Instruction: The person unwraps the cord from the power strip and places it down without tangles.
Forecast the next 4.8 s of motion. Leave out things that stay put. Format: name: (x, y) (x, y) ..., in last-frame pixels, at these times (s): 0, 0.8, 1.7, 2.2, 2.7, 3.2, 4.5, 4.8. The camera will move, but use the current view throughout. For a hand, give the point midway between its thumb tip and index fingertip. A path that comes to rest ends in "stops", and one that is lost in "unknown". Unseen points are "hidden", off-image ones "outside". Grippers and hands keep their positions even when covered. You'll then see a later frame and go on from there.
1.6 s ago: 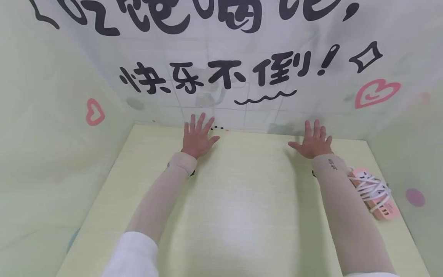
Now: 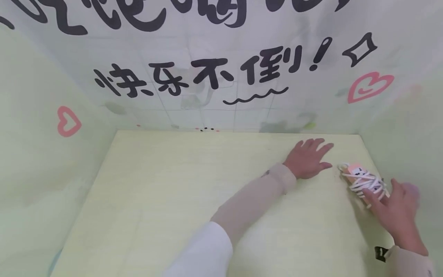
pink power strip with white cord: (367, 183) (368, 183) (357, 179) (320, 165) (281, 157) (261, 161) (253, 160) (253, 154)
left hand: (324, 154) (341, 172) (336, 168) (300, 157) (262, 152) (240, 157) (234, 155) (233, 151)
right hand: (376, 184) (364, 197) (352, 191) (317, 173) (282, 163) (264, 164) (262, 158) (264, 160)

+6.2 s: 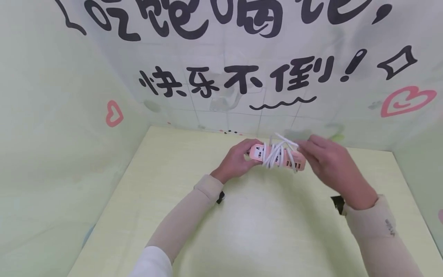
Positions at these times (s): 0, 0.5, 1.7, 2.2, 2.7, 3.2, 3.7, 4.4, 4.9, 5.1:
pink power strip with white cord: (278, 156) (285, 169) (264, 139) (261, 144) (267, 148) (268, 148) (266, 149) (271, 160) (267, 146) (261, 143)
left hand: (255, 154) (262, 162) (243, 141) (240, 145) (245, 147) (247, 148) (244, 148) (248, 155) (244, 144) (238, 142)
right hand: (292, 149) (303, 131) (296, 194) (312, 186) (305, 192) (279, 180) (267, 168) (294, 133) (302, 151) (302, 164)

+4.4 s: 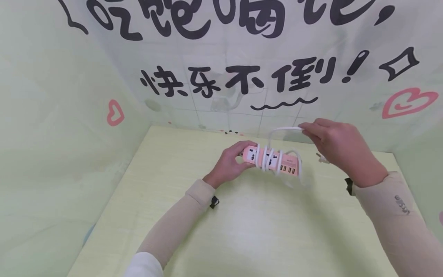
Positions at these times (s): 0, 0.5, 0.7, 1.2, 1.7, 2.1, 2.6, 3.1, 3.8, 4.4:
pink power strip with white cord: (272, 161) (268, 147) (262, 143) (244, 136) (243, 137) (245, 139) (249, 142) (251, 142) (258, 156) (251, 144)
left hand: (249, 155) (245, 144) (239, 142) (223, 138) (222, 139) (223, 140) (229, 142) (230, 143) (237, 153) (230, 143)
right hand: (295, 134) (303, 151) (304, 164) (320, 169) (341, 173) (328, 168) (262, 167) (257, 162) (285, 128) (297, 148)

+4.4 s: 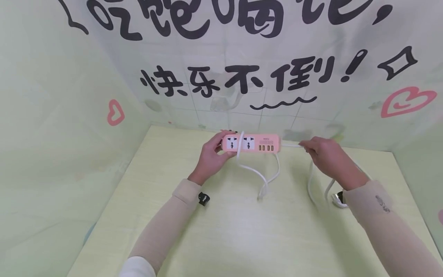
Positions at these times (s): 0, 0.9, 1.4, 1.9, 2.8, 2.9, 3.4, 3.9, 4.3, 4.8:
pink power strip with white cord: (251, 143) (246, 135) (248, 137) (250, 137) (251, 144) (252, 146) (245, 141) (229, 138) (225, 147) hidden
left hand: (230, 143) (225, 136) (226, 138) (229, 138) (230, 142) (231, 144) (224, 141) (209, 140) (208, 150) unknown
right hand: (296, 147) (308, 176) (334, 158) (301, 160) (253, 164) (263, 148) (292, 142) (270, 194) (263, 206) unknown

